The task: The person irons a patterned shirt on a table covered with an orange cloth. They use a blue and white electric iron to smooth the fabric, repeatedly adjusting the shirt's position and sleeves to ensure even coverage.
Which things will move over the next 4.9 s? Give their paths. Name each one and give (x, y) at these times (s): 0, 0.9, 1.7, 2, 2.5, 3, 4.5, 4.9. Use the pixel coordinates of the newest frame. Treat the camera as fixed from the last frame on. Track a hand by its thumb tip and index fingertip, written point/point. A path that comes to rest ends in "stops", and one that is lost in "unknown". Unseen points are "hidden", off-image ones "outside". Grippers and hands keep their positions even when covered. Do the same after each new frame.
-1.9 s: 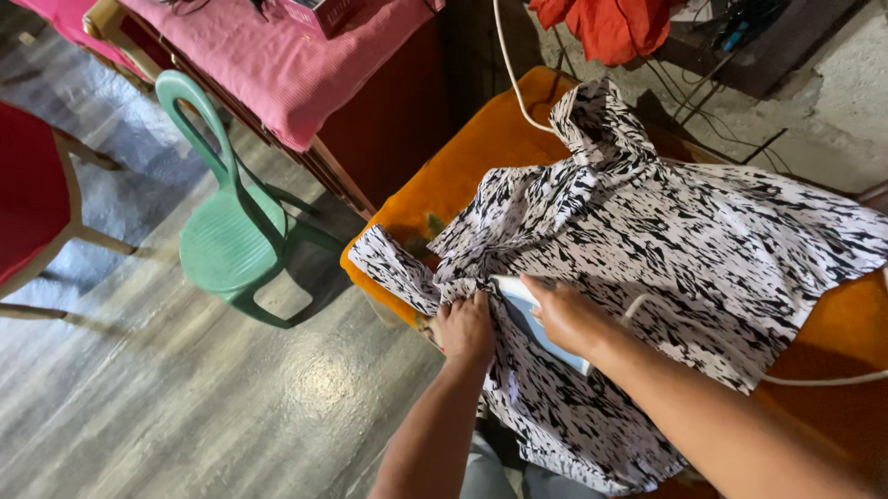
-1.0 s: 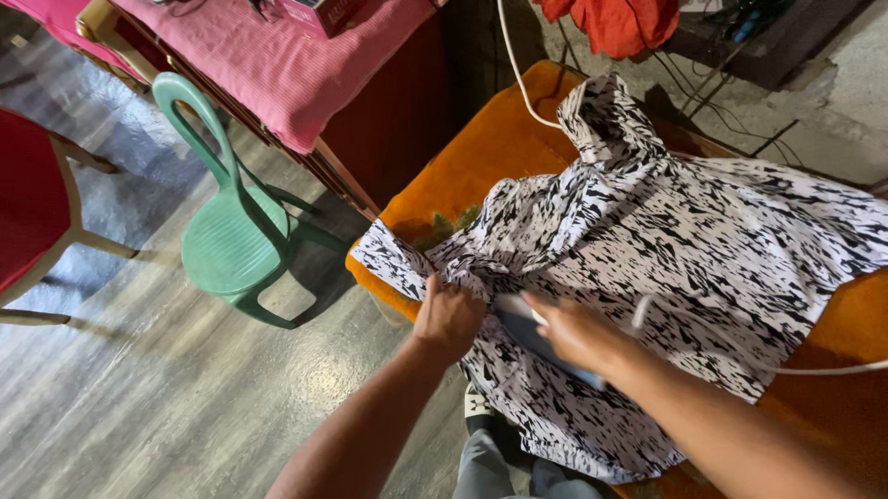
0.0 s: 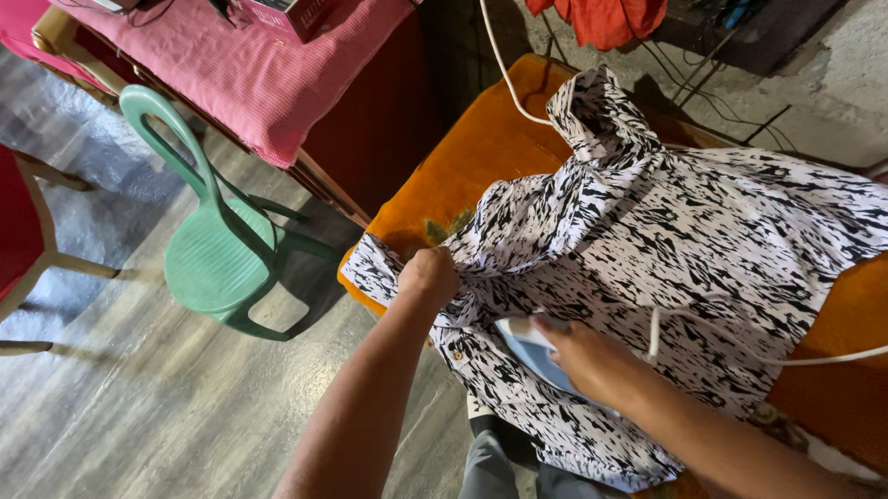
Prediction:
blue and white electric iron: (549, 356) (526, 323) (519, 279) (511, 266) (544, 269) (558, 242) (533, 211) (524, 233)
black and white patterned shirt: (627, 266) (629, 270) (614, 251) (627, 255) (636, 260) (638, 264) (637, 246) (632, 256)
left hand: (443, 276)/(444, 269) (481, 251)/(459, 214) (446, 196)/(432, 188) (496, 191)/(477, 151) (525, 174)/(526, 165) (534, 172)/(539, 146) (567, 160)/(581, 136) (570, 154)/(587, 134)
right hand: (550, 349)/(532, 321) (526, 311)/(529, 298) (517, 267)/(511, 267) (513, 266)/(507, 257) (542, 284)/(522, 246) (566, 249)/(543, 213) (535, 216)/(508, 181) (517, 243)/(497, 207)

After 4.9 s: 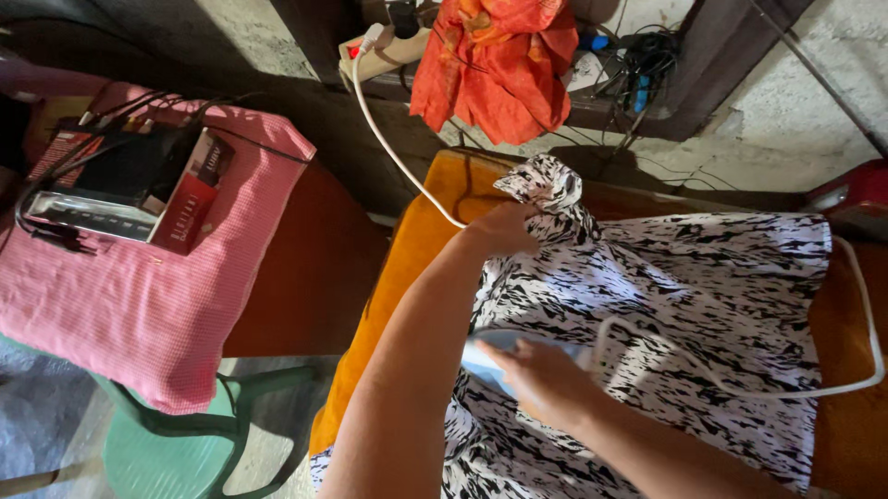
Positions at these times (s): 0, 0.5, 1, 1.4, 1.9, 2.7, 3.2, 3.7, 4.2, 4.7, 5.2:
blue and white electric iron: (522, 365) (527, 374) (528, 371) (542, 333) (541, 308) (580, 294) (584, 268) (622, 287) (655, 311) (650, 315) (635, 315)
black and white patterned shirt: (635, 344) (628, 342) (628, 338) (631, 348) (638, 345) (635, 355) (635, 346) (622, 349) (613, 347) stops
left hand: (535, 251)/(543, 220) (533, 250)/(543, 220) (535, 251)/(545, 216) (528, 244)/(543, 212) (551, 244)/(536, 237) (556, 230)/(555, 220) (589, 232)/(566, 217) (587, 212)/(581, 203) (582, 204)/(578, 197) (578, 242)/(567, 195) (545, 204)/(544, 202)
right hand: (518, 378)/(483, 343) (527, 390)/(491, 355) (526, 388)/(490, 352) (543, 338)/(510, 314) (544, 309)/(507, 287) (591, 299)/(553, 270) (586, 269)/(554, 249) (638, 288)/(620, 251) (669, 303)/(670, 266) (654, 306)/(656, 264) (639, 311)/(621, 267)

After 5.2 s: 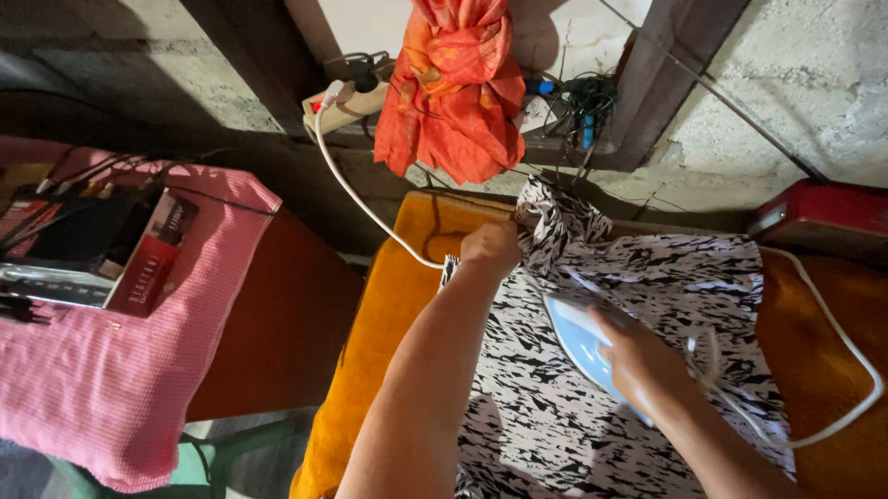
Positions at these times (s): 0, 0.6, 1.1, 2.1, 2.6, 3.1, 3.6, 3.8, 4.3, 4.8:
blue and white electric iron: (599, 347) (532, 314) (516, 331) (502, 319) (500, 328) (495, 343) (486, 359) (473, 356) (482, 389) (493, 399)
black and white patterned shirt: (588, 381) (593, 370) (595, 357) (607, 354) (596, 358) (599, 362) stops
left hand: (508, 240)/(508, 237) (458, 271)/(452, 256) (457, 272)/(445, 263) (464, 256)/(445, 248) (443, 235)/(435, 225) (435, 335)/(418, 326) (439, 353)/(415, 344) (433, 390)/(415, 372) (419, 420)/(405, 405) (422, 418)/(408, 422)
right hand: (602, 342)/(582, 299) (526, 296)/(526, 292) (506, 316)/(487, 303) (503, 307)/(490, 279) (485, 303)/(490, 308) (490, 332)/(474, 294) (489, 351)/(465, 317) (477, 348)/(454, 312) (481, 379)/(454, 346) (485, 402)/(450, 377)

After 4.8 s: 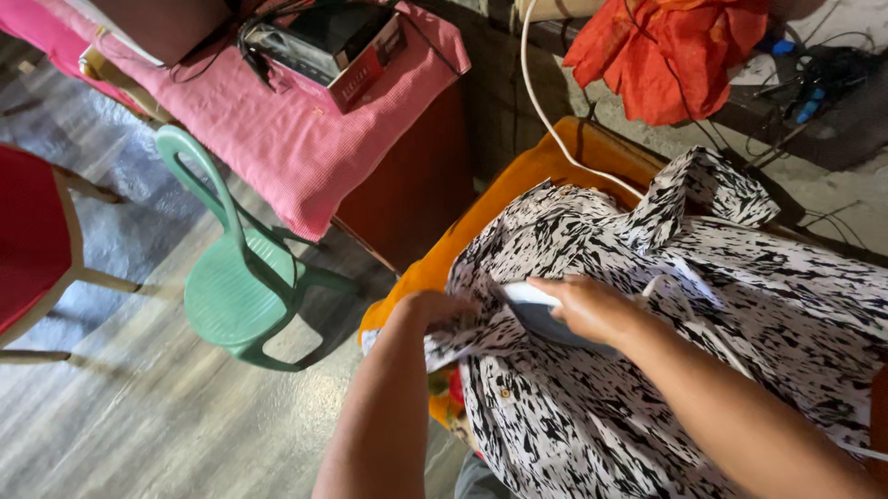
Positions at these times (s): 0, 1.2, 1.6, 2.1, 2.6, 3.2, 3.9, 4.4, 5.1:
blue and white electric iron: (558, 315) (533, 307) (527, 309) (514, 306) (491, 307) (494, 293) (515, 283) (530, 281) (559, 294)
black and white patterned shirt: (659, 347) (641, 341) (630, 335) (623, 333) (622, 334) (611, 332) (620, 316) (630, 324) (636, 334)
left hand: (474, 314)/(457, 315) (445, 313)/(433, 308) (430, 319)/(427, 312) (450, 316)/(430, 297) (491, 256)/(466, 231) (483, 234)/(475, 228) (493, 218)/(483, 190) (545, 207)/(557, 197) (568, 220)/(592, 207)
right hand: (550, 313)/(527, 280) (514, 325)/(482, 311) (526, 323)/(493, 306) (513, 320)/(481, 299) (472, 297)/(461, 295) (481, 290)/(475, 280) (507, 282)/(504, 260) (533, 288)/(515, 254) (564, 285)/(580, 252)

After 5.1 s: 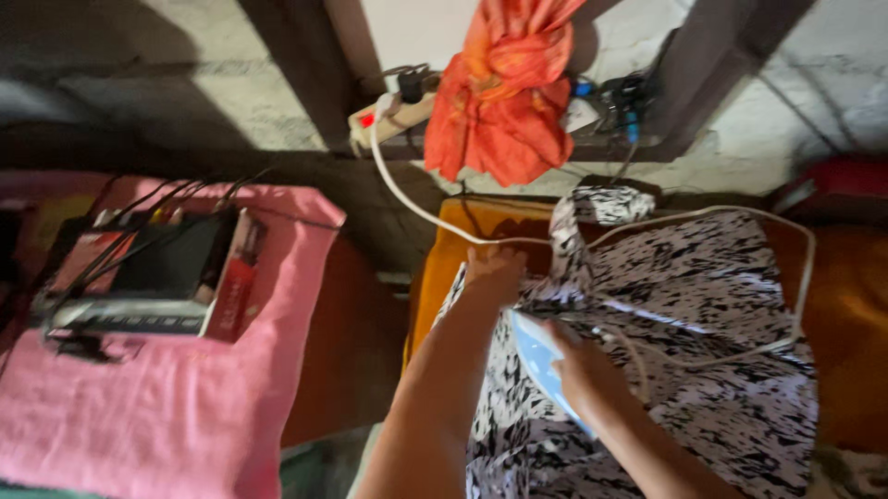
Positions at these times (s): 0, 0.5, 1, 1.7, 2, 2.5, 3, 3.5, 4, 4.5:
blue and white electric iron: (558, 369) (549, 363) (529, 338) (509, 324) (514, 356) (539, 368) (533, 357) (522, 352) (522, 363) (534, 379)
black and white patterned shirt: (631, 353) (634, 354) (623, 346) (615, 347) (612, 345) (613, 341) (609, 342) (600, 347) (609, 347) (609, 346)
left hand: (511, 285)/(521, 261) (514, 256)/(522, 246) (493, 237)/(492, 240) (464, 284)/(442, 270) (452, 281)/(435, 278) (442, 287)/(426, 283) (440, 278)/(422, 286) (467, 307)/(423, 294) (437, 308)/(427, 316) (433, 304)/(424, 312)
right hand: (557, 359)/(548, 318) (543, 356)/(542, 301) (529, 318)/(521, 275) (499, 300)/(501, 271) (502, 326)/(499, 305) (529, 364)/(511, 315) (530, 354)/(508, 306) (504, 343)/(484, 304) (501, 355)/(484, 306) (519, 369)/(503, 321)

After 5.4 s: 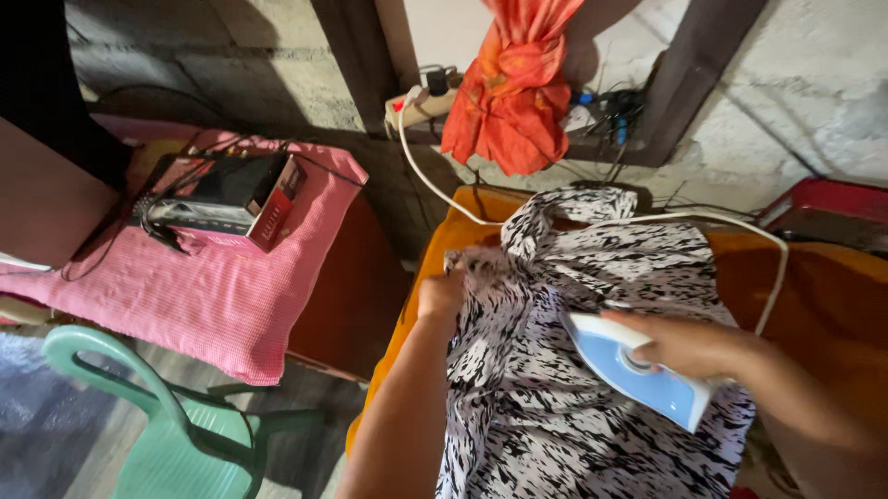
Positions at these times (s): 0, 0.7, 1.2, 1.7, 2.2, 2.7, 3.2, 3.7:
blue and white electric iron: (641, 367) outside outside outside outside outside stops
black and white patterned shirt: (583, 353) (640, 454) (689, 438) (751, 449) (746, 457) (817, 485) outside (693, 379)
left hand: (464, 269)/(462, 287) (642, 376)/(633, 383) (732, 378)/(728, 383) (800, 376)/(794, 369) (806, 398)/(789, 396) (792, 411)/(772, 393) unknown
right hand: (630, 360)/(610, 314) (803, 494)/(784, 430) outside/(886, 379) outside (882, 416)/(873, 373) (846, 382)/(850, 318) (791, 341)/(781, 301) outside

